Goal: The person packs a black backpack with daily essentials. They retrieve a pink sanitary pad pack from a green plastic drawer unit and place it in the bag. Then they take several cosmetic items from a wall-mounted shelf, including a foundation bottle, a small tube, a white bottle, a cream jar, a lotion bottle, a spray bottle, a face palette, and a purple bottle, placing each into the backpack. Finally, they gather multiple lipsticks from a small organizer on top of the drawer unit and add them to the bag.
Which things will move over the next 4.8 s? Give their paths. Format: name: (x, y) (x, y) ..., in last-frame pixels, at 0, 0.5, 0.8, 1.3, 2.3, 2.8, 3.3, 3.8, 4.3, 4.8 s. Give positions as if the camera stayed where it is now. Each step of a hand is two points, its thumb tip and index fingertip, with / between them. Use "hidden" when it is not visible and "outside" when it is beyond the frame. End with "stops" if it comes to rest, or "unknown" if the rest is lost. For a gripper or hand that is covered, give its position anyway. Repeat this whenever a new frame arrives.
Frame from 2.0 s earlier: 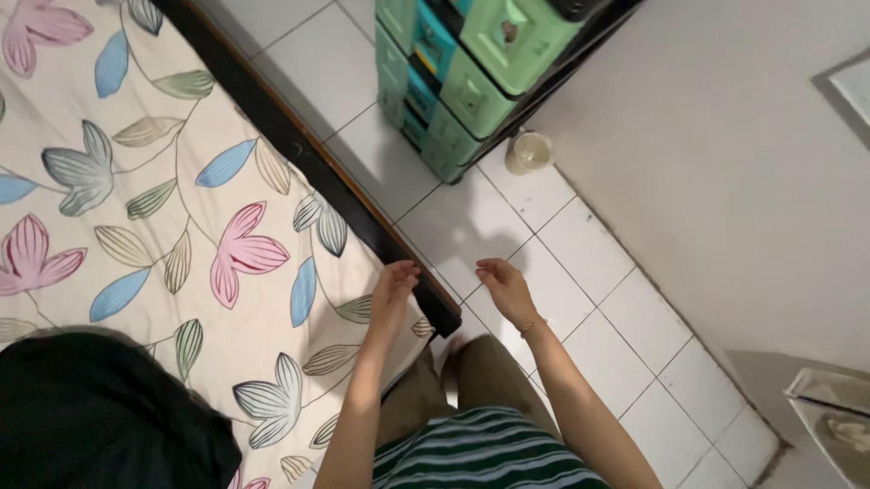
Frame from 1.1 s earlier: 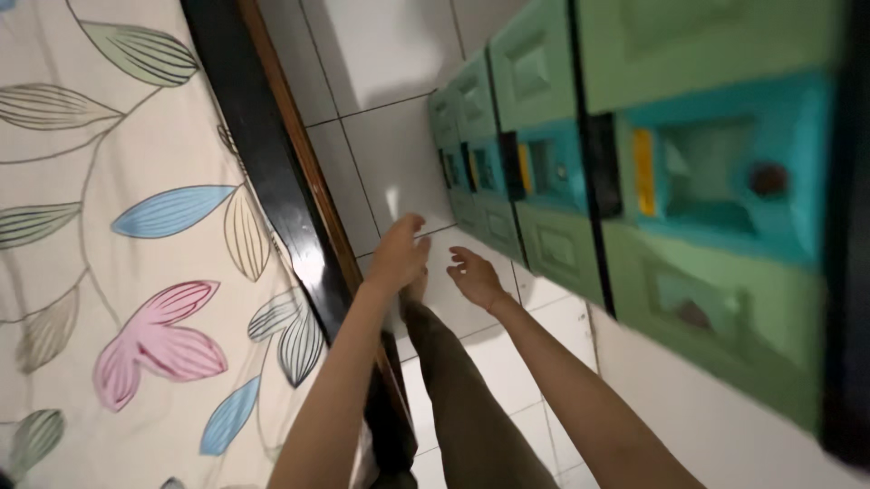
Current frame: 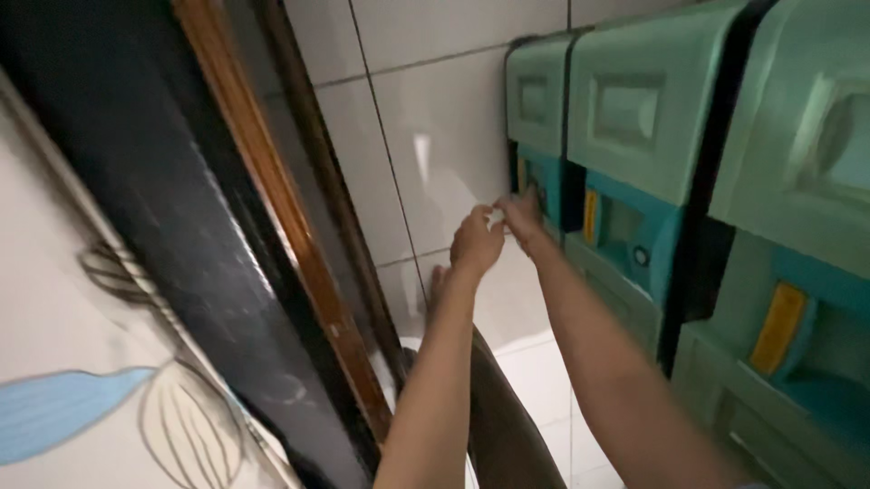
green plastic drawer: (536, 177) (501, 200) (491, 217) (500, 202) (476, 207) (481, 209) (464, 223) (475, 218) (624, 385) (624, 385)
pink Paseo pack: hidden (560, 262) (560, 262) (567, 251) (525, 264) (433, 255) (434, 277) (432, 299) (460, 298) (600, 330)
left hand: (500, 223)/(489, 209) (494, 235)/(484, 220) (494, 238)/(481, 217) (511, 263)/(514, 241) (497, 264)/(478, 254) (426, 274)/(393, 266) (427, 296)/(404, 285) (427, 318)/(407, 309) (453, 324)/(433, 312) (598, 422)/(517, 372)
right hand: (500, 207)/(526, 190) (473, 234)/(468, 226) (460, 243)/(452, 234) (532, 270)/(537, 247) (485, 315)/(499, 290) (472, 293)/(462, 244) (475, 283)/(461, 256) (502, 256)/(486, 233) (506, 293)/(496, 286) (675, 404)/(613, 361)

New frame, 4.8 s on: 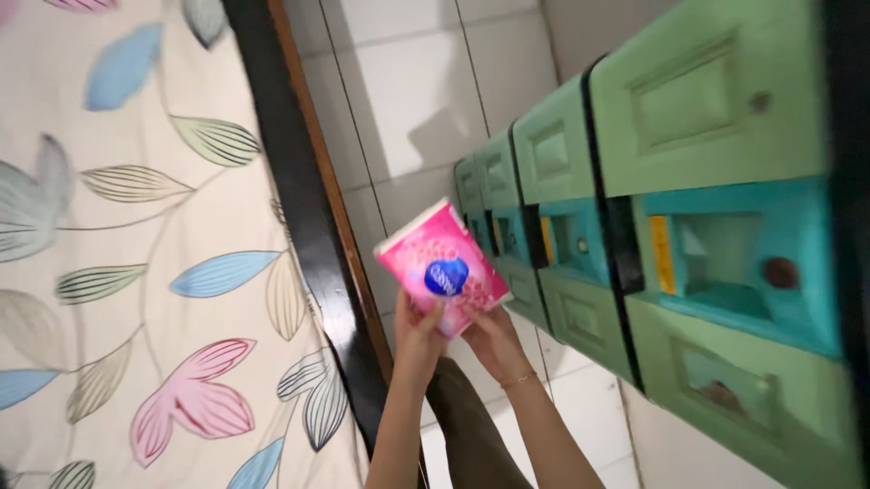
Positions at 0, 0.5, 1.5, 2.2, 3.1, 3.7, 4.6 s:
pink Paseo pack: (443, 270) outside hidden hidden hidden outside outside
left hand: (439, 302)/(423, 276) outside unknown
right hand: (470, 306)/(464, 286) outside/(484, 480) unknown

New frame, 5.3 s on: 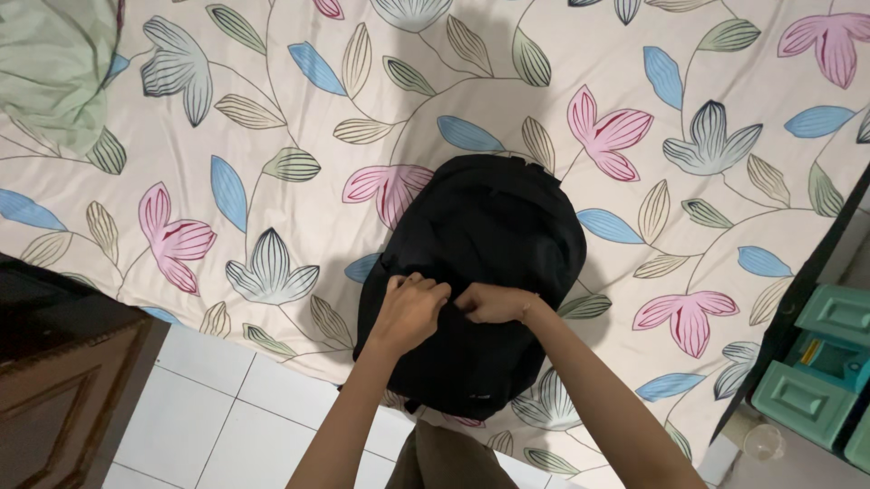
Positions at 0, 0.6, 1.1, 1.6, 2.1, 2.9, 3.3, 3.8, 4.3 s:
black backpack: (472, 285) (476, 282) (464, 276) (439, 296) stops
left hand: (440, 299)/(444, 297) (439, 301)/(439, 293) (435, 351)/(432, 314) (430, 401)/(424, 361) (497, 477)/(507, 443) outside outside outside outside
right hand: (470, 317)/(470, 323) (451, 289)/(451, 306) (501, 302)/(494, 285) (522, 400)/(519, 375) outside outside outside outside outside

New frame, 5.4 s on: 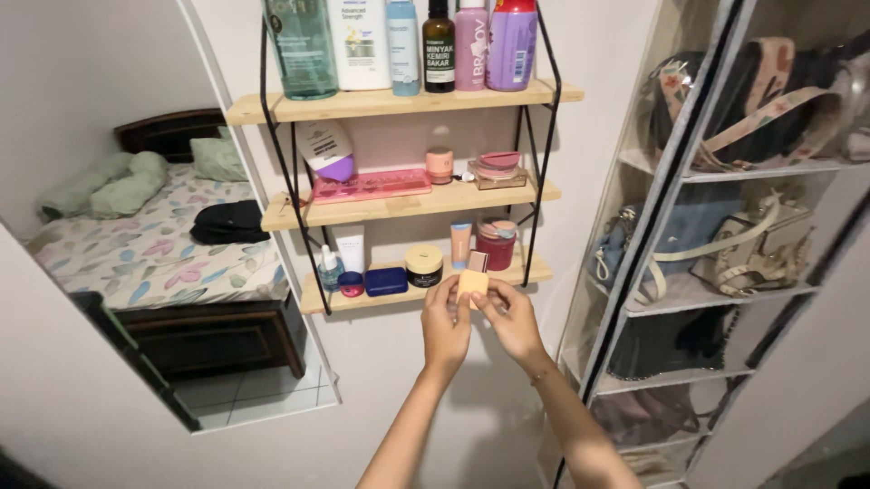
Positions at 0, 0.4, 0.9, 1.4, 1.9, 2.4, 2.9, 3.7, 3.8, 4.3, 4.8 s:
beige foundation bottle: (473, 281) (446, 344) (351, 463) outside hidden hidden hidden hidden hidden hidden hidden
left hand: (466, 294)/(458, 278) (440, 360)/(431, 339) outside/(330, 467) outside unknown
right hand: (476, 296)/(477, 284) (456, 350)/(445, 337) (366, 464)/(352, 459) outside unknown

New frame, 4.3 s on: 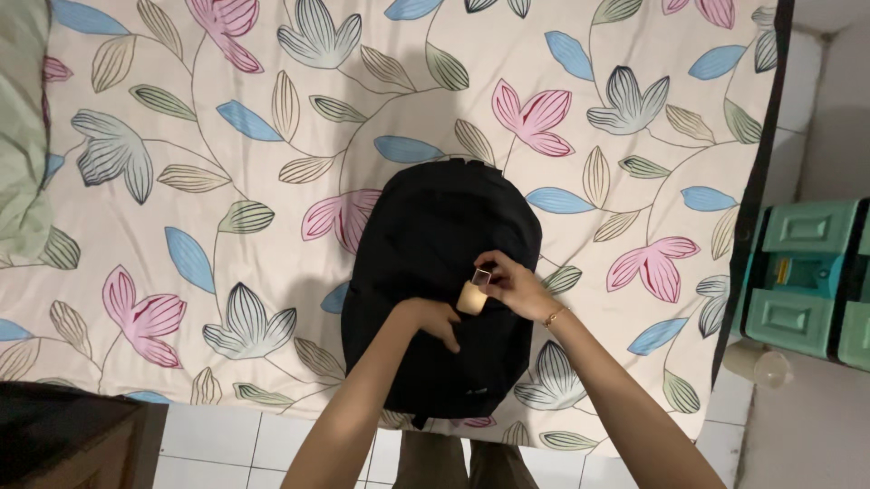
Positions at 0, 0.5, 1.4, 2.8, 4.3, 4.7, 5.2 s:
left hand: (455, 353)/(457, 324) (455, 338)/(464, 316) (460, 337)/(459, 318) (454, 308)/(450, 300) outside outside outside
right hand: (480, 288)/(476, 264) (467, 309)/(459, 292) (475, 320)/(465, 314) (486, 289)/(473, 287) outside outside outside

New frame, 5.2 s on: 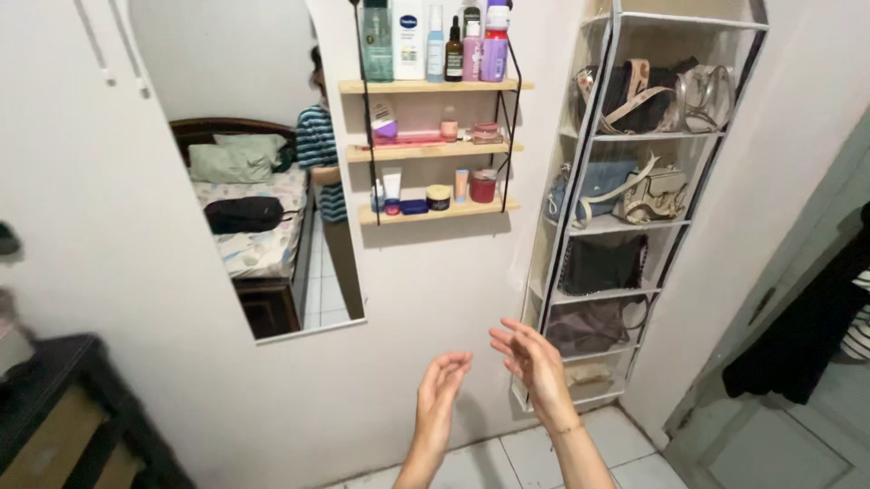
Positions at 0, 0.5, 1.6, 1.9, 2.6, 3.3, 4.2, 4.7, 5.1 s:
small peach tube with blue cap: (461, 186) (461, 186) (477, 169) (474, 172) (416, 244) (290, 432) outside hidden hidden
left hand: (457, 369)/(464, 356) (474, 253)/(471, 242) (484, 193)/(470, 172) (478, 197)/(463, 182) (436, 246)/(433, 244) (329, 439)/(329, 434) outside unknown
right hand: (521, 336)/(504, 324) (505, 234)/(499, 225) (482, 156)/(482, 154) (484, 156)/(484, 154) (426, 210)/(421, 213) (303, 395)/(283, 399) unknown

